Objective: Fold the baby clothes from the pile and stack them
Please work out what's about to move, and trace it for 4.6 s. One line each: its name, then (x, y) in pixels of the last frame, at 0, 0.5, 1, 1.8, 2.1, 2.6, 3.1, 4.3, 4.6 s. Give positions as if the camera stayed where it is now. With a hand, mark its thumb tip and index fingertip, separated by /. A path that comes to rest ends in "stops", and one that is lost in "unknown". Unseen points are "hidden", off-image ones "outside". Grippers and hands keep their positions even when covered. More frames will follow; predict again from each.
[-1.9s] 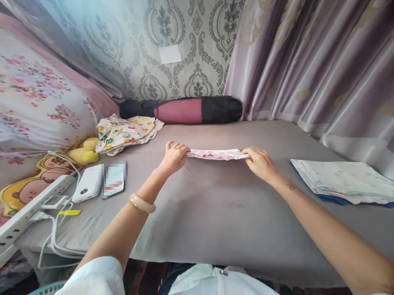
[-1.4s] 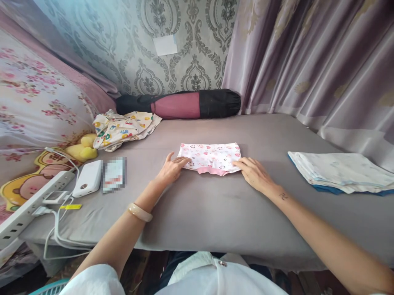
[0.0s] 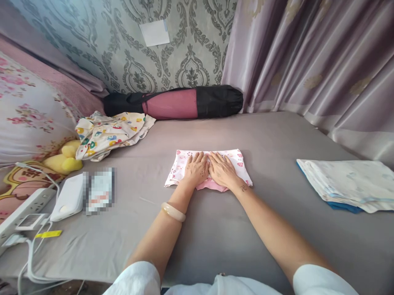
left hand: (208, 163)/(207, 155) (200, 160)/(198, 154) (191, 158)/(187, 153) (206, 164)/(203, 155) (206, 165)/(199, 157) (189, 158)/(185, 154) (178, 150)/(180, 151) (158, 155)/(158, 153) (158, 155)/(158, 153)
right hand: (211, 165)/(209, 155) (219, 161)/(220, 153) (228, 158)/(232, 152) (216, 164)/(219, 154) (216, 165)/(218, 156) (229, 157)/(234, 151) (225, 158)/(229, 151) (203, 162)/(207, 153) (193, 162)/(197, 153)

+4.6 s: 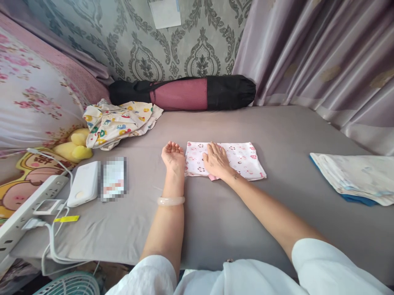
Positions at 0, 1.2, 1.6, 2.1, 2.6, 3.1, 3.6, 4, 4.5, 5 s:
left hand: (171, 145)/(170, 144) (168, 145)/(167, 143) (166, 145)/(165, 143) (164, 145)/(163, 143) (160, 145)/(160, 144) (172, 140)/(173, 141) (197, 148)/(199, 144) (205, 153)/(207, 148) stops
right hand: (205, 153)/(209, 145) (193, 154)/(196, 145) (186, 156)/(191, 146) (183, 152)/(186, 144) (182, 158)/(184, 149) (190, 155)/(191, 146) (200, 154)/(202, 146) (213, 152)/(214, 144) (216, 154)/(218, 146) (219, 155)/(221, 147)

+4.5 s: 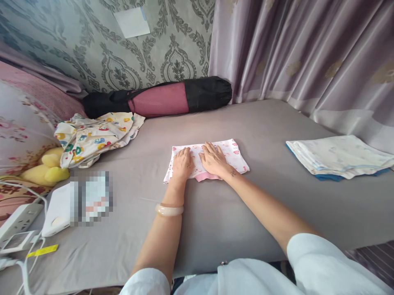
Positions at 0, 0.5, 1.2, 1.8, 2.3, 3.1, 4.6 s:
left hand: (190, 156)/(193, 153) (191, 155)/(191, 151) (191, 155)/(191, 152) (191, 155)/(191, 151) (190, 156)/(193, 146) (184, 156)/(186, 146) (178, 155)/(171, 154)
right hand: (201, 154)/(202, 146) (204, 155)/(205, 147) (215, 152)/(216, 146) (225, 149)/(227, 143) (202, 165)/(201, 153) (198, 170)/(197, 158) (233, 145)/(231, 145)

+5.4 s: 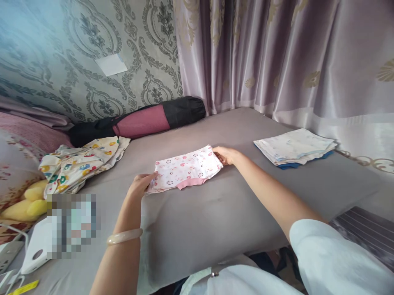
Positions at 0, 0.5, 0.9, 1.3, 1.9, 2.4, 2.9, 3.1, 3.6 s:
white baby top with pink print and pink collar: (184, 170) (184, 169) (213, 157) (250, 145) (301, 133) (292, 144) (287, 146) stops
left hand: (161, 174)/(157, 177) (162, 168)/(157, 171) (191, 153)/(187, 154) (228, 144)/(223, 147) (278, 141)/(269, 146) (278, 151)/(270, 156) (278, 155)/(263, 149) (280, 160)/(270, 152) (280, 161)/(269, 153)
right hand: (210, 153)/(212, 156) (209, 157)/(215, 159) (238, 146)/(249, 149) (277, 131)/(280, 133) unknown

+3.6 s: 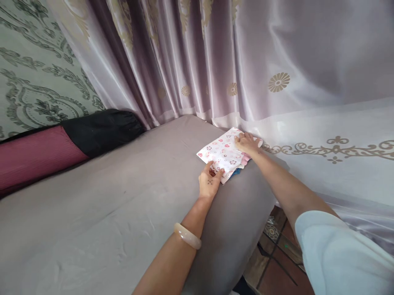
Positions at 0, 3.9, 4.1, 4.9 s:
left hand: (223, 170)/(214, 162) outside outside outside
right hand: (236, 137)/(238, 136) (168, 212)/(157, 191) (163, 214)/(164, 194) (164, 208)/(167, 193)

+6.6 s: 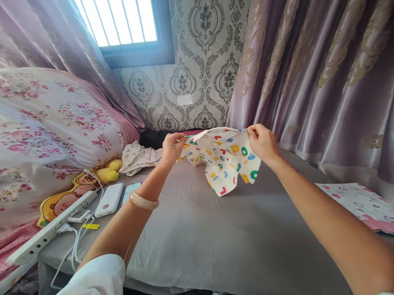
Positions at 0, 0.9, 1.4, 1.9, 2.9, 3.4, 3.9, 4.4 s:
cream baby shirt with colorful letters: (220, 158) (215, 155) (216, 143) (223, 145) (221, 159) (219, 213) (215, 218) (217, 211)
left hand: (186, 138)/(186, 138) (176, 120)/(177, 121) (181, 116)/(183, 117) (187, 118)/(186, 119) (158, 115)/(160, 115) (176, 131)/(175, 135) (192, 165)/(192, 166) (194, 165)/(195, 164)
right hand: (249, 131)/(245, 132) (257, 113)/(254, 117) (257, 107)/(252, 114) (260, 108)/(257, 111) (302, 108)/(291, 107) (261, 132)/(258, 136) (241, 170)/(238, 172) (240, 167)/(237, 168)

